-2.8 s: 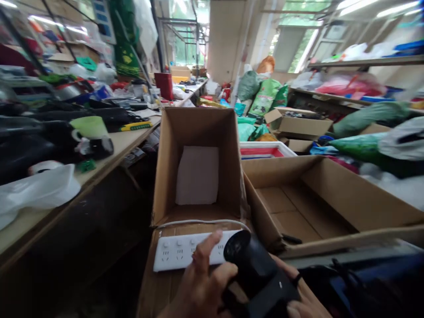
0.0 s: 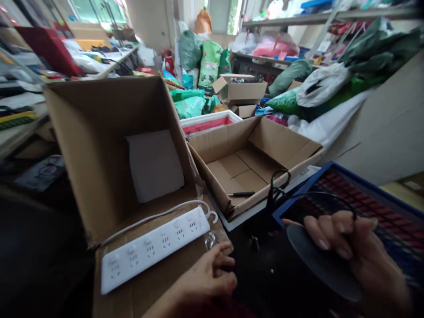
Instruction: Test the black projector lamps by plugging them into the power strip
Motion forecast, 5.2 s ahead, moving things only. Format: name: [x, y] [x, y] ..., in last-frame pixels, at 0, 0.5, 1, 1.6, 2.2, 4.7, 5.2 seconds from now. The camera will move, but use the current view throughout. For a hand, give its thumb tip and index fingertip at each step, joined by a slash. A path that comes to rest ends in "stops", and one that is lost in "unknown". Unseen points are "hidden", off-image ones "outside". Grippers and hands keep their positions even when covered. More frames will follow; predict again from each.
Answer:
black projector lamp: [311, 269] [211, 253] [200, 256] [121, 268] [131, 256] [156, 227] [157, 217]
left hand: [235, 278]/[229, 245] [190, 263]/[191, 239] [164, 285]/[173, 246] [68, 304]/[84, 264] [72, 295]/[83, 257] [131, 255]/[137, 229] [144, 242]/[134, 221]
right hand: [356, 218]/[337, 237] [209, 268]/[212, 228] [214, 217]/[207, 201] [196, 209]/[199, 211] [187, 221]/[193, 223] unknown

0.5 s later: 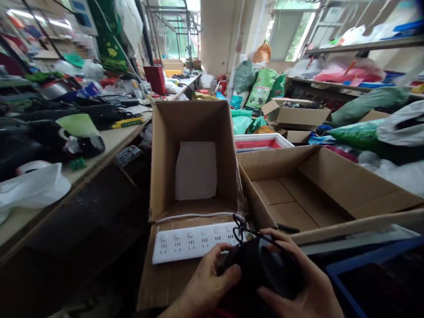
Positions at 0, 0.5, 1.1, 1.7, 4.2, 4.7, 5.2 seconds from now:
black projector lamp: [264, 269] [243, 269] [180, 245] [186, 239] [212, 223] [211, 214] [284, 224]
left hand: [242, 268]/[235, 248] [213, 278]/[220, 247] [157, 252]/[162, 229] [160, 247]/[163, 224] [191, 238]/[194, 218] [197, 232]/[190, 212] [260, 228]/[262, 189]
right hand: [262, 282]/[270, 243] [258, 237]/[252, 218] [242, 221]/[243, 225] [230, 229]/[234, 234] unknown

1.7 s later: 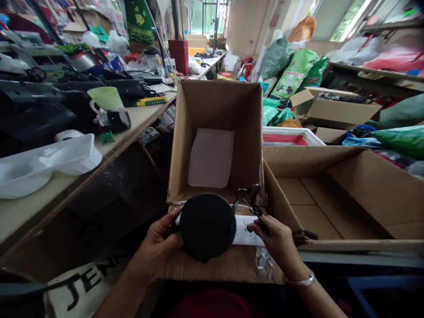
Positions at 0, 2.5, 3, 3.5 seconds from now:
black projector lamp: [207, 226] [237, 216] [236, 206] [331, 232]
left hand: [187, 231]/[187, 208] [216, 227]/[216, 207] [219, 221]/[211, 200] [300, 232]/[310, 189]

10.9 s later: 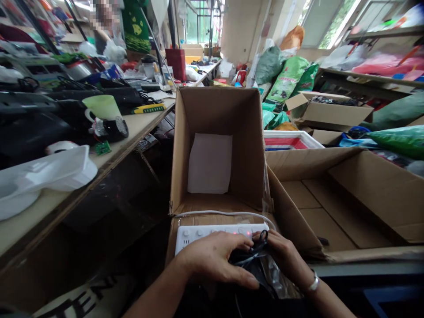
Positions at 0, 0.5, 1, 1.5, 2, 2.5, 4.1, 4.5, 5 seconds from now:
black projector lamp: [246, 272] [254, 288] [259, 296] [233, 220] [226, 205] [227, 209] [336, 199] stops
black projector lamp: hidden hidden hidden outside outside outside hidden [232, 245] [229, 200]
left hand: [258, 285]/[260, 247] [226, 305]/[255, 245] [264, 299]/[275, 267] [228, 239]/[237, 202] [230, 233]/[223, 189] [232, 241]/[225, 191] unknown
right hand: [259, 241]/[251, 241] [263, 242]/[254, 236] [262, 246]/[257, 237] [257, 238]/[255, 233] [269, 245]/[265, 236] [258, 239]/[254, 237] [324, 230]/[319, 211] outside/[250, 247] [311, 285]/[298, 282]

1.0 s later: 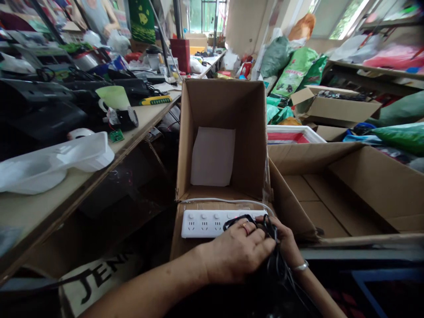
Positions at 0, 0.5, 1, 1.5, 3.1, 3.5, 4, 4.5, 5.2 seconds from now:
black projector lamp: [257, 267] [235, 205] [230, 189] [230, 194] [332, 191] stops
black projector lamp: hidden [199, 283] [199, 283] [199, 283] hidden [237, 222] [235, 183] [227, 178] [221, 191]
left hand: [262, 269]/[273, 243] [231, 219]/[240, 187] [233, 213]/[228, 176] [236, 219]/[230, 177] unknown
right hand: [262, 229]/[257, 222] [257, 222]/[256, 219] [268, 228]/[265, 221] [258, 223]/[254, 222] [319, 215]/[315, 199] [285, 287]/[251, 227] [302, 254]/[292, 254] [277, 225]/[274, 231] [268, 220]/[258, 221]

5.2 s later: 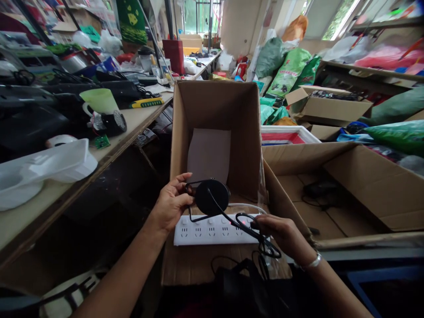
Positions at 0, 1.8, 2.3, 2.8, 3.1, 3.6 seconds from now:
black projector lamp: [212, 197] [282, 204] [337, 206] [345, 202] stops
black projector lamp: [237, 288] [237, 288] [238, 288] [237, 290] [250, 299] [259, 299]
left hand: [196, 199]/[191, 175] [277, 212]/[271, 181] [219, 269]/[227, 244] [223, 307]/[242, 266] [234, 279]/[219, 251] outside/[244, 284]
right hand: [262, 226]/[252, 226] [273, 224]/[294, 186] [330, 207]/[334, 201] [312, 282]/[308, 262] [282, 312]/[275, 299] [303, 306]/[295, 290]

